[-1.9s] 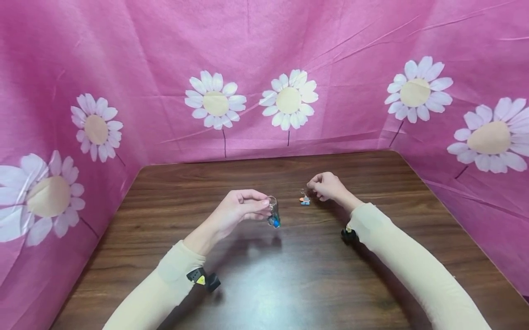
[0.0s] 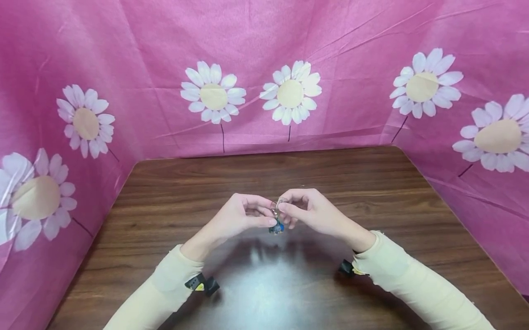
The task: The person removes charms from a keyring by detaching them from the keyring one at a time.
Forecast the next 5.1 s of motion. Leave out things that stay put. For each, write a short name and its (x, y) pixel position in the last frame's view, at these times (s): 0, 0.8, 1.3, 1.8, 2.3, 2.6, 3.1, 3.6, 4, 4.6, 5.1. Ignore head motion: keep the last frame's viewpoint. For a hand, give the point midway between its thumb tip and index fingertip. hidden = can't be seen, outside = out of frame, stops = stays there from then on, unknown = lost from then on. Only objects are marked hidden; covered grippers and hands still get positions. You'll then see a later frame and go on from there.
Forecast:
keyring with key and blue and green charms: (277, 216) (282, 215) (283, 215) (280, 218) (288, 218) (284, 220) (280, 224) (279, 221) (281, 221) (288, 230) (280, 227)
green charm with yellow feet: hidden (269, 227) (273, 224) (266, 231) (272, 232) (267, 233) (253, 237) (260, 244) (261, 242) (268, 243) (265, 239)
left hand: (281, 218) (283, 218) (286, 214) (281, 213) (287, 214) (284, 215) (280, 220) (279, 222) (281, 221) (286, 228) (279, 223)
right hand: (283, 212) (287, 206) (291, 207) (289, 218) (296, 215) (292, 216) (287, 219) (286, 216) (288, 218) (294, 230) (285, 219)

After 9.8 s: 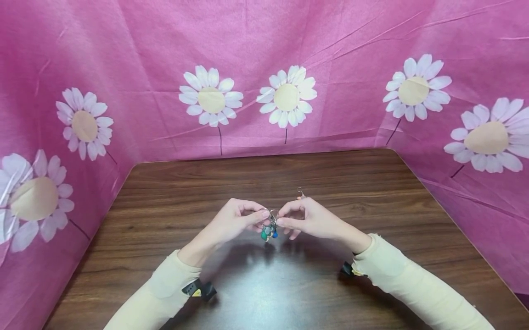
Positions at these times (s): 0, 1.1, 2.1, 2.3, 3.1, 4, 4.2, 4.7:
green charm with yellow feet: (265, 234) (267, 241) (268, 244) (269, 241) (268, 239) (269, 241) stops

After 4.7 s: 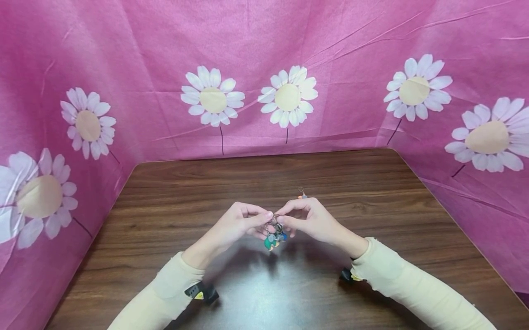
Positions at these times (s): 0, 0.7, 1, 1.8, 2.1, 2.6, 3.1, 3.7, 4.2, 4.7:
green charm with yellow feet: (270, 242) (266, 244) (265, 242) (265, 238) (266, 239) (261, 235) (256, 235) (213, 203) (199, 200) (193, 199)
left hand: (279, 221) (280, 227) (278, 225) (275, 220) (275, 221) (271, 217) (267, 219) (219, 187) (198, 187) (190, 192)

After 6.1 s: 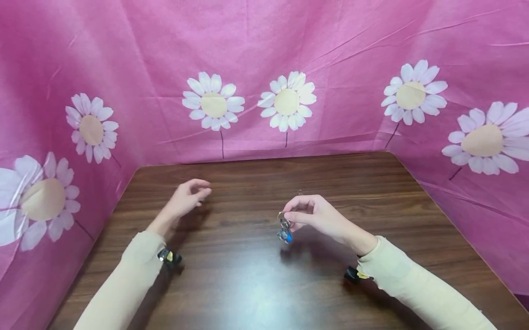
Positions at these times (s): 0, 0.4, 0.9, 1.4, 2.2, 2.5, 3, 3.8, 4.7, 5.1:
keyring with key and blue and green charms: (284, 229) (276, 224) (275, 219) (274, 221) (276, 223) (274, 226) (274, 227) (278, 223) (275, 223) (274, 222)
left hand: (214, 191) (279, 223) (281, 221) (277, 220) (276, 217) (277, 219) (278, 217) (275, 216) (283, 224) (281, 223)
right hand: (290, 218) (281, 212) (279, 208) (276, 211) (282, 212) (284, 215) (284, 213) (282, 214) stops

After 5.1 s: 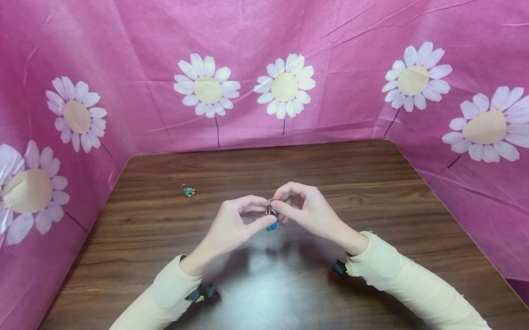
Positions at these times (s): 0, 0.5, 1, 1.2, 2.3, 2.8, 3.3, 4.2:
keyring with key and blue and green charms: (272, 214) (271, 212) (271, 210) (270, 211) (270, 208) stops
left hand: (279, 215) (276, 210) (273, 208) (273, 206) (270, 204) (269, 201) (269, 208) (267, 207)

